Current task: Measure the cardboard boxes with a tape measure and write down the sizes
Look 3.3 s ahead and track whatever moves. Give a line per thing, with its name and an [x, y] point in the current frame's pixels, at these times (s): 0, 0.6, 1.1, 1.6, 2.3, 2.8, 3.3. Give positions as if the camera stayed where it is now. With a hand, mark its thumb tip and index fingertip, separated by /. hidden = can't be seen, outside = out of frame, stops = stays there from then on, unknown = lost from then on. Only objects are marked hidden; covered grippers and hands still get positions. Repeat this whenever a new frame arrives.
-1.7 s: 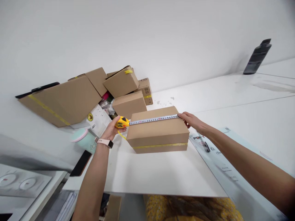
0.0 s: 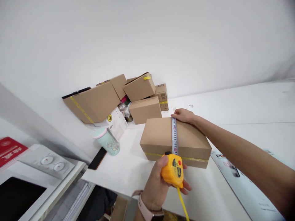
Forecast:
yellow tape measure: [173, 171] [186, 180] [146, 173] [135, 154] [182, 161] [177, 165] [180, 176]
flat cardboard box with yellow tape stripe: [175, 141] [175, 141] [175, 141] [180, 139] [174, 133] [177, 135] [177, 135]
left hand: [165, 154]/[180, 161] [177, 163]/[190, 167] [146, 171]/[143, 155] [131, 145]/[139, 142] [177, 145]/[188, 152] [174, 145]/[185, 154] [174, 156]/[191, 165]
right hand: [170, 116]/[176, 117] [170, 118]/[175, 119] [198, 106]/[194, 110] [203, 122]/[197, 122] [188, 113]/[176, 105] [175, 109]/[172, 111] [176, 113]/[172, 115]

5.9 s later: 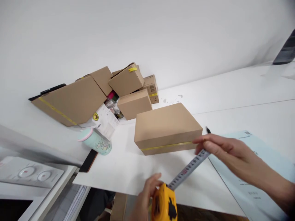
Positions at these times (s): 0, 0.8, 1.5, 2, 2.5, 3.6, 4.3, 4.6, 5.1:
yellow tape measure: [165, 204] [156, 123] stops
black and clear pen: [208, 131] [214, 143] [235, 135] [240, 136] [236, 135] [233, 137] [234, 137] stops
left hand: [168, 213]/[159, 176] [159, 128]/[157, 116] [244, 199]/[224, 160] [241, 194]/[226, 157] [241, 191]/[222, 154] stops
right hand: [202, 144]/[192, 146] [214, 133]/[222, 136] [229, 132]/[230, 130] [210, 130]/[214, 137] [209, 136]/[217, 140] [209, 139]/[215, 143] stops

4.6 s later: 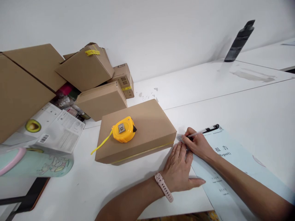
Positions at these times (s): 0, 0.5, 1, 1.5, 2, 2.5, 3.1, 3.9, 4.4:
black and clear pen: [201, 132] [202, 131] [202, 131] [202, 131] [203, 131] [204, 130] [204, 131] [196, 146] [196, 151]
left hand: [208, 186]/[193, 149] [208, 185]/[192, 148] [208, 185]/[192, 149] [208, 185]/[192, 149] [209, 185]/[192, 149] [209, 185]/[193, 151] [209, 184]/[192, 151] [208, 184]/[192, 151] [145, 140]/[137, 130]
right hand: [181, 136]/[187, 139] [182, 136]/[187, 139] [183, 136]/[187, 138] [183, 136]/[188, 138] [184, 136]/[188, 138] [184, 135]/[189, 138] [185, 136]/[189, 138] [196, 134]/[182, 130] [192, 129]/[185, 124]

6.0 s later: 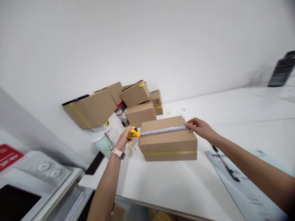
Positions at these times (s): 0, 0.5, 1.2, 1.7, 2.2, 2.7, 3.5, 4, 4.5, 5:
yellow tape measure: [134, 133] [136, 130] [133, 131] [133, 131] [165, 160] [180, 165] [129, 164] [127, 145] [165, 164] [160, 166]
flat cardboard box with yellow tape stripe: [167, 139] [167, 139] [167, 139] [167, 139] [167, 139] [167, 139] [167, 139] [171, 132] [167, 133] [168, 135]
left hand: [133, 128]/[134, 127] [133, 124]/[135, 127] [131, 125]/[134, 127] [132, 127]/[134, 129] [158, 146]/[170, 150] [171, 144]/[182, 150] [130, 157]/[130, 149] [123, 138]/[130, 136] [164, 151]/[168, 148] [156, 148]/[165, 154]
right hand: [185, 123]/[188, 125] [185, 123]/[188, 126] [185, 123]/[189, 129] [185, 118]/[191, 125] [165, 112]/[168, 117] [164, 117]/[167, 120] [187, 111]/[186, 115] [188, 116]/[187, 110] [182, 118]/[178, 111] [176, 119]/[169, 111]

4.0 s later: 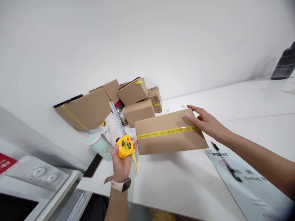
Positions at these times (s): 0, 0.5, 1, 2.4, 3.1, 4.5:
yellow tape measure: [125, 147] [164, 165] [158, 167] [162, 170] [153, 152] [148, 131]
flat cardboard box with yellow tape stripe: [170, 132] [166, 133] [166, 137] [166, 137] [166, 137] [161, 138]
left hand: [118, 142]/[126, 138] [161, 157]/[166, 151] [153, 152]/[163, 158] [155, 151]/[168, 158] [161, 155]/[140, 130] [154, 134]/[148, 121]
right hand: [187, 115]/[186, 108] [182, 116]/[177, 109] [175, 118]/[167, 110] [172, 118]/[164, 116] [187, 137]/[179, 131] [220, 154]/[216, 148]

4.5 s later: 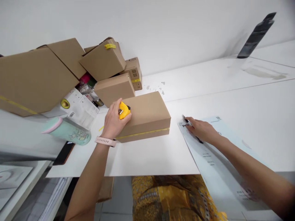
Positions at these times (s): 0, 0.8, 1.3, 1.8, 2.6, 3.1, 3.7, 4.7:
black and clear pen: [193, 130] [202, 115] stops
left hand: [129, 113]/[122, 99] [199, 152]/[189, 131] stops
right hand: [188, 125]/[186, 120] [190, 110]/[185, 113] [184, 117]/[186, 120] [183, 120]/[188, 124] stops

